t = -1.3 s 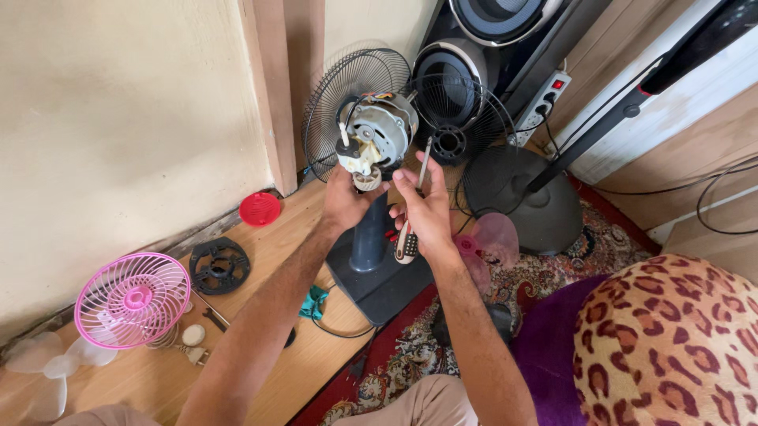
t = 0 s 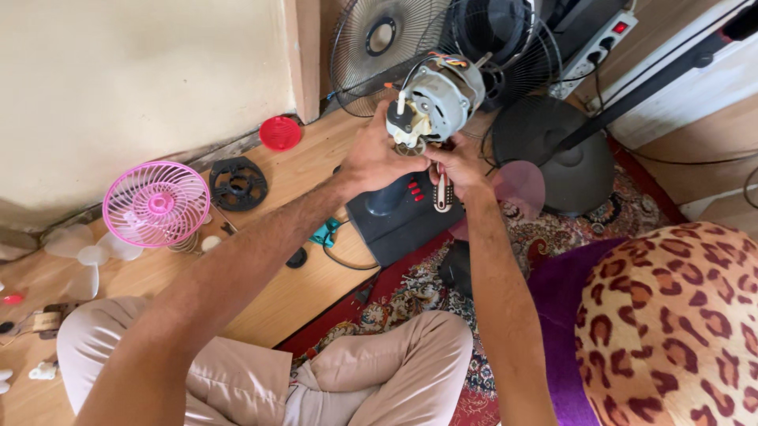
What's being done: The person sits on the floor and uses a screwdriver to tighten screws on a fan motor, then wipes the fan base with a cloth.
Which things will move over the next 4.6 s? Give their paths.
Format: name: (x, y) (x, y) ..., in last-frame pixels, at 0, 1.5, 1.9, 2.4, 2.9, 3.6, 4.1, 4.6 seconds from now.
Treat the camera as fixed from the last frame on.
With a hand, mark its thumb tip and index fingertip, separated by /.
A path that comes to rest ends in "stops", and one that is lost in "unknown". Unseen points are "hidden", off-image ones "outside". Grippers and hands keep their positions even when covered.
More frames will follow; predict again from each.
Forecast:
screwdriver with black-and-white handle: (443, 187) (381, 176) (392, 186) (347, 214) (291, 226) (238, 227) (256, 244) (256, 255)
black fan stand with exposed motor: (436, 104) (384, 87) (389, 82) stops
left hand: (424, 163)/(402, 97) (349, 123)/(358, 77) (325, 132)/(322, 100) (258, 162)/(261, 138) (168, 218)/(166, 179) (258, 268)/(230, 224) (270, 264)/(249, 233) (254, 270)/(238, 249)
right hand: (423, 147)/(428, 135) (362, 122)/(381, 119) (383, 141)/(396, 136) (318, 179)/(319, 165) (248, 211)/(244, 172) (227, 216)/(229, 185) (238, 248)/(241, 223) (246, 266)/(245, 246)

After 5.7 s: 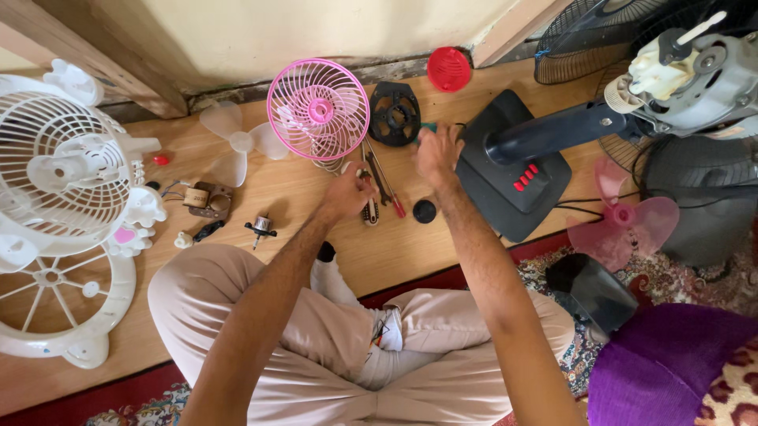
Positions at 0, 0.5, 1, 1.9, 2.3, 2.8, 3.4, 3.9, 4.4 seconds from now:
teal cloth: (428, 130) (433, 131) (451, 118) (587, 192) (625, 227) (628, 239) (645, 237) (750, 248) outside
black vented motor cover: (591, 293) (591, 293) (591, 293) (591, 293) (591, 293) (599, 294) (637, 256) (731, 248) (722, 177)
left hand: (373, 191)/(364, 166) (386, 181)/(377, 156) (415, 161)/(407, 128) (595, 195)/(583, 186) (625, 232)/(613, 222) (626, 245)/(616, 229) (641, 243)/(630, 228) (743, 266)/(714, 236) outside
right hand: (412, 151)/(420, 141) (433, 120)/(439, 131) (476, 105)/(465, 100) (613, 204)/(611, 183) (614, 270)/(628, 240) (589, 313)/(593, 253) (634, 287)/(671, 228) (692, 300)/outside (650, 238)/outside

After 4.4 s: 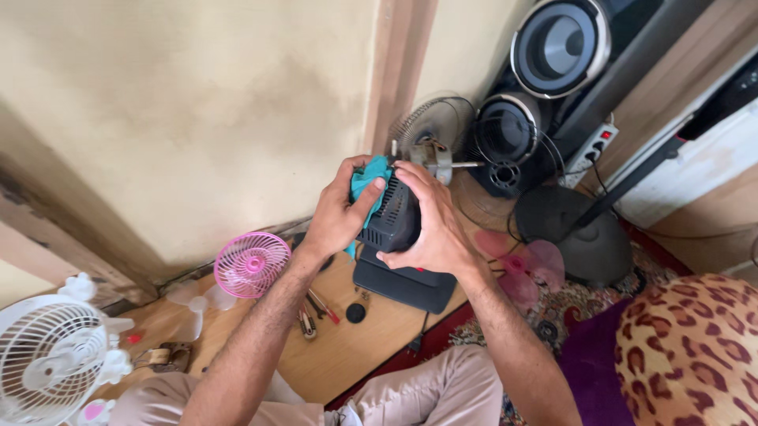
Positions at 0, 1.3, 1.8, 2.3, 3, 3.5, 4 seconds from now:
teal cloth: (368, 185) (265, 194) (270, 212) (256, 239) (222, 219) (229, 218) (264, 221)
black vented motor cover: (392, 215) (316, 172) (315, 195) (308, 222) (261, 190) (267, 182) (290, 181)
left hand: (378, 182)/(371, 164) (271, 199)/(257, 165) (258, 186)/(264, 152) (249, 210)/(265, 176) (227, 199)/(213, 185) (237, 207)/(203, 184) (290, 220)/(232, 191)
right hand: (382, 256)/(402, 170) (313, 180)/(356, 115) (305, 210)/(340, 136) (319, 212)/(323, 144) (263, 205)/(281, 180) (283, 198)/(311, 190) (310, 187)/(327, 168)

